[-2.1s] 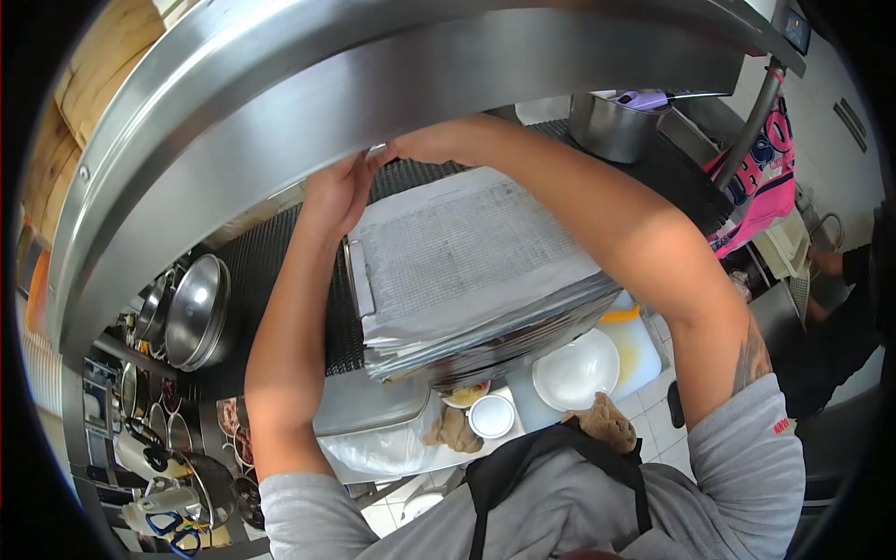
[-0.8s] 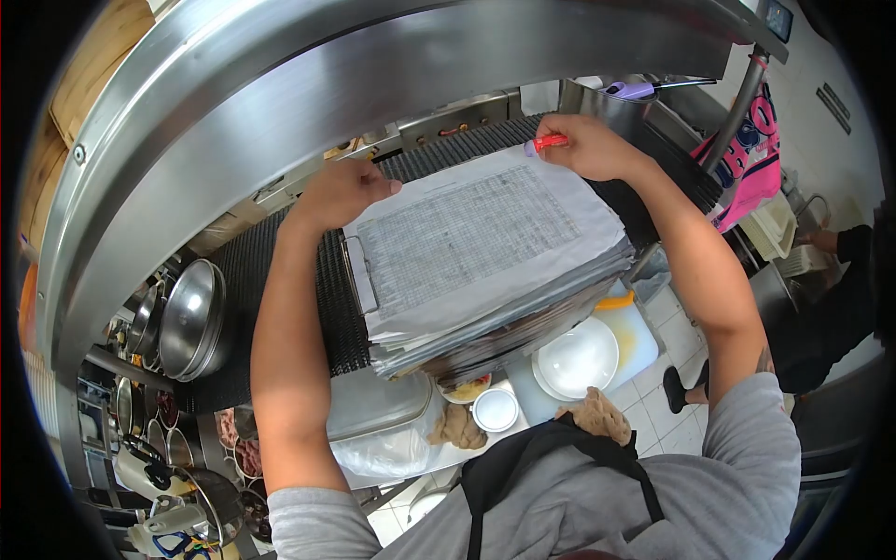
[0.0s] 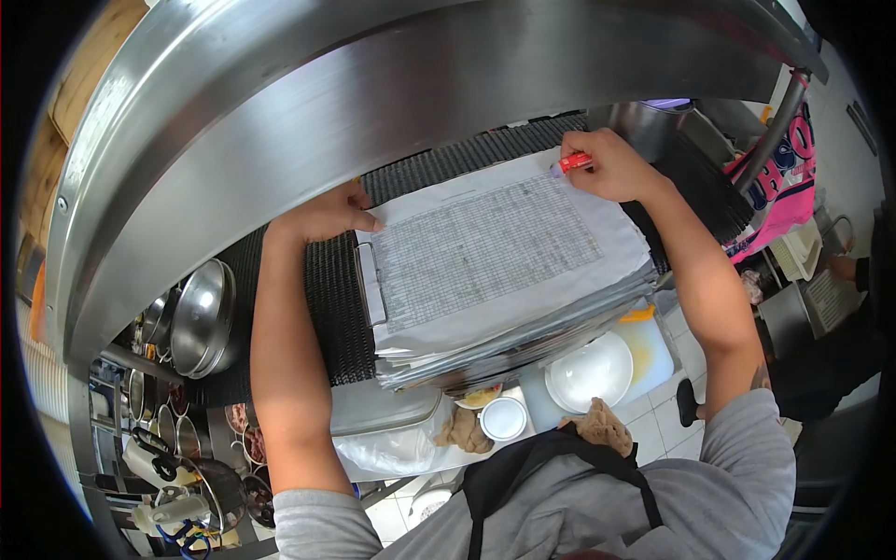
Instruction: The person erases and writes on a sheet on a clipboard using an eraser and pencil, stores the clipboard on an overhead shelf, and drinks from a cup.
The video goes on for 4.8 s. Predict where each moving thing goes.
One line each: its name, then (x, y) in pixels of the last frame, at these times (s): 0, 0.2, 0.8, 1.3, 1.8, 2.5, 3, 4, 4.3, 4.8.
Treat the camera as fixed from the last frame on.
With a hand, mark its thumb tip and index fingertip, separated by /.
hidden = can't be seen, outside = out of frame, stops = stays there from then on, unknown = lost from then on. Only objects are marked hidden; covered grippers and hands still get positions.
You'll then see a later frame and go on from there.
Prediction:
eraser in red sleeve: (573, 162) (572, 162) (529, 182) (464, 269) (460, 243) (484, 227) (522, 196) (568, 178) (582, 175) (575, 170)
left hand: (377, 228)/(362, 212) (372, 231)/(361, 211) (367, 250)/(359, 209) stops
right hand: (571, 175)/(573, 163) (570, 174)/(575, 164) (525, 198)/(524, 179) (468, 283)/(448, 258) (457, 262)/(427, 232) (487, 251)/(457, 229) (526, 218)/(494, 214) (580, 200)/(544, 199) (594, 196)/(559, 195) (573, 182)/(572, 170)

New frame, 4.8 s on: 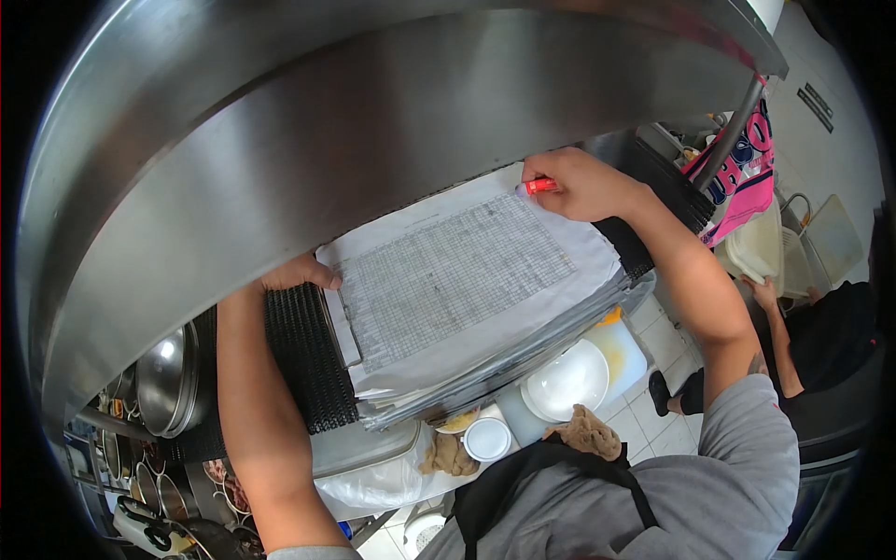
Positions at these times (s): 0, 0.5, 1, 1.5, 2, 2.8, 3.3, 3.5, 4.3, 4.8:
eraser in red sleeve: (538, 186) (535, 200) (534, 199) (548, 174) (478, 258) stops
left hand: (332, 287)/(322, 241) (333, 288)/(323, 244) (334, 289)/(323, 245) (333, 249)/(316, 220) (336, 183)/(381, 159) (397, 230)/(396, 207) (406, 258)/(411, 236) (407, 257)/(412, 235) (354, 232)/(339, 229) (350, 234)/(339, 232)
right hand: (539, 199)/(537, 186) (539, 212)/(539, 200) (540, 211)/(539, 200) (542, 196)/(535, 184) (382, 240)/(385, 235) (531, 126)/(535, 160) (525, 163)/(529, 164) (528, 179)/(534, 180) (527, 188)/(541, 194) (526, 190)/(541, 195)

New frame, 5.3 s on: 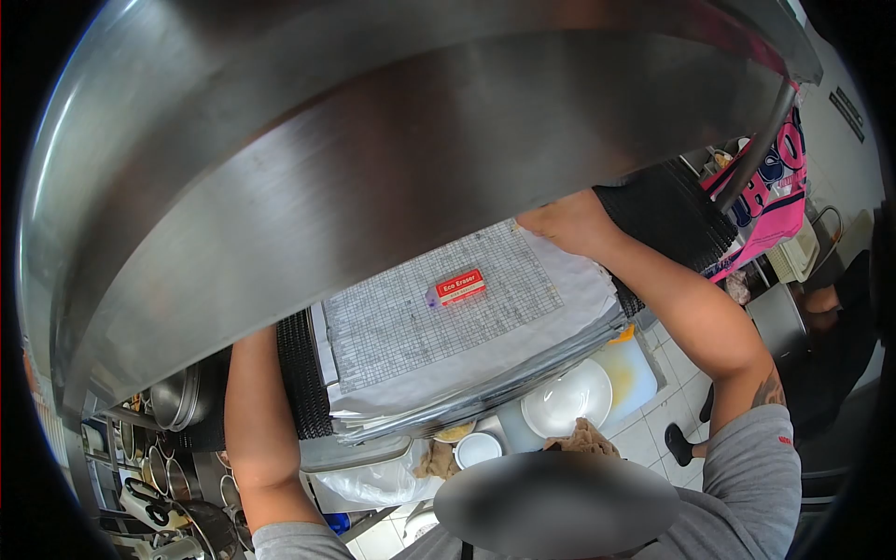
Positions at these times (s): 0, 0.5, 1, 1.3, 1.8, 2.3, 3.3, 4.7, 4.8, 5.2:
yellow pencil: hidden hidden hidden hidden hidden (547, 201) (548, 198) (552, 193) (552, 193) (560, 183)

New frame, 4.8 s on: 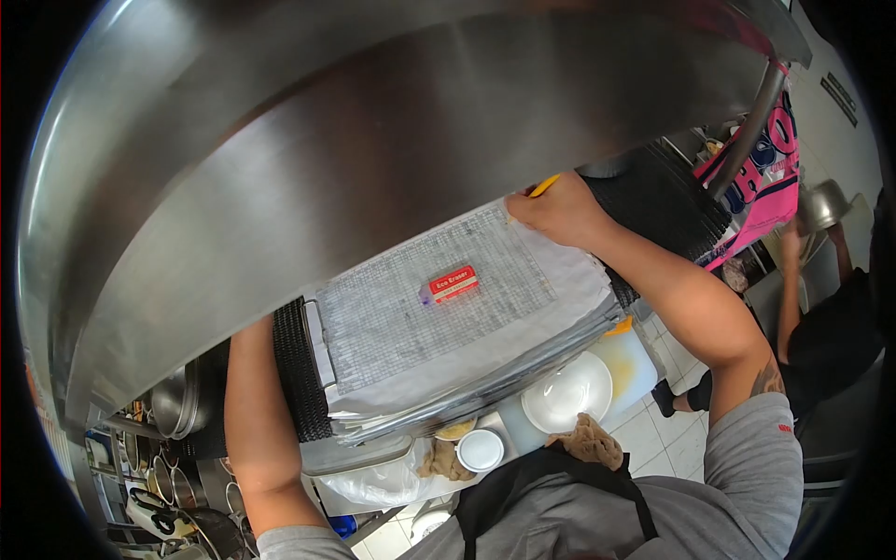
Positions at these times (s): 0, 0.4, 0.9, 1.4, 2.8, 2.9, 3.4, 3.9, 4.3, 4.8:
yellow pencil: (542, 186) (550, 176) (551, 177) (551, 177) (551, 176) (552, 176) (551, 177) (547, 180) (549, 177) (556, 170)

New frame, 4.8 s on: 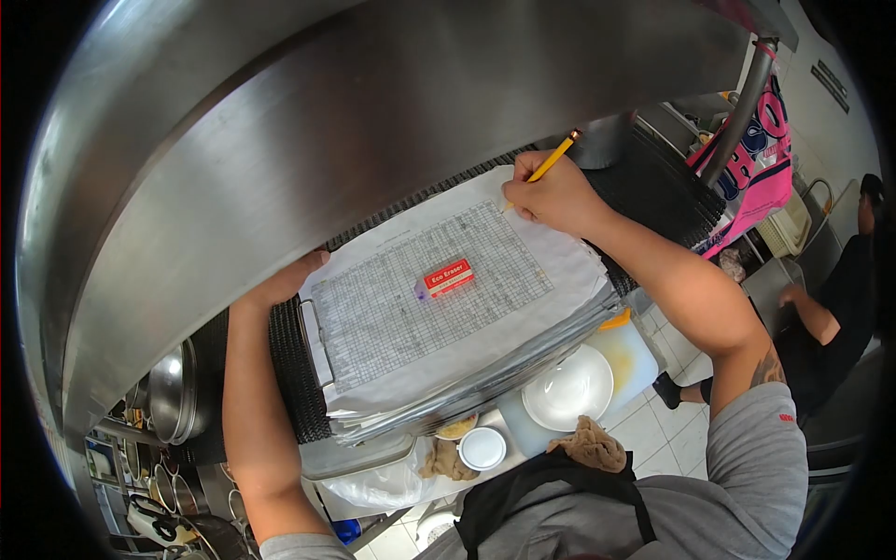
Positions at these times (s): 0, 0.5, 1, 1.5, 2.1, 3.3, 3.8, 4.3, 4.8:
eraser in red sleeve: (447, 279) (447, 279) (447, 279) (447, 279) (446, 278) (590, 188) stops
yellow pencil: (547, 162) (543, 167) (521, 130) (290, 199) (295, 197) (299, 203) (299, 205) (314, 218) (316, 229)
left hand: (318, 254)/(312, 245) (321, 255)/(315, 247) (334, 226)/(326, 214) (264, 186)/(275, 169) (304, 197)/(295, 196) (308, 207)/(302, 211) (313, 206)/(302, 217) (328, 229)/(314, 235) (333, 244)/(319, 244)
right hand: (507, 192)/(526, 197) (505, 192)/(523, 197) (507, 155)/(494, 162) (288, 222)/(293, 191) (459, 295)/(446, 268) (582, 200)/(595, 193) stops

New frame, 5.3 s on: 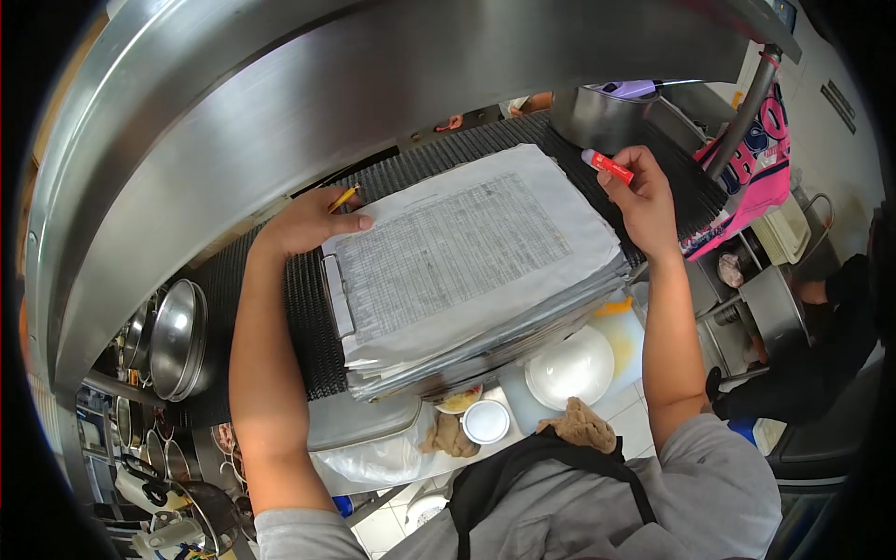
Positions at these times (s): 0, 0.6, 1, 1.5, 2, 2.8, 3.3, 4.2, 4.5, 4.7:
yellow pencil: (342, 199) (337, 205) (333, 209) (345, 205) (363, 188) (410, 170) (444, 159) (499, 143) stops
left hand: (370, 226)/(351, 205) (345, 251)/(347, 206) (345, 259)/(354, 205) (360, 259)/(354, 205) (377, 247)/(358, 188) (420, 230)/(402, 171) (450, 217)/(438, 162) (504, 198)/(490, 147) (513, 195)/(493, 144) (512, 195)/(491, 145)

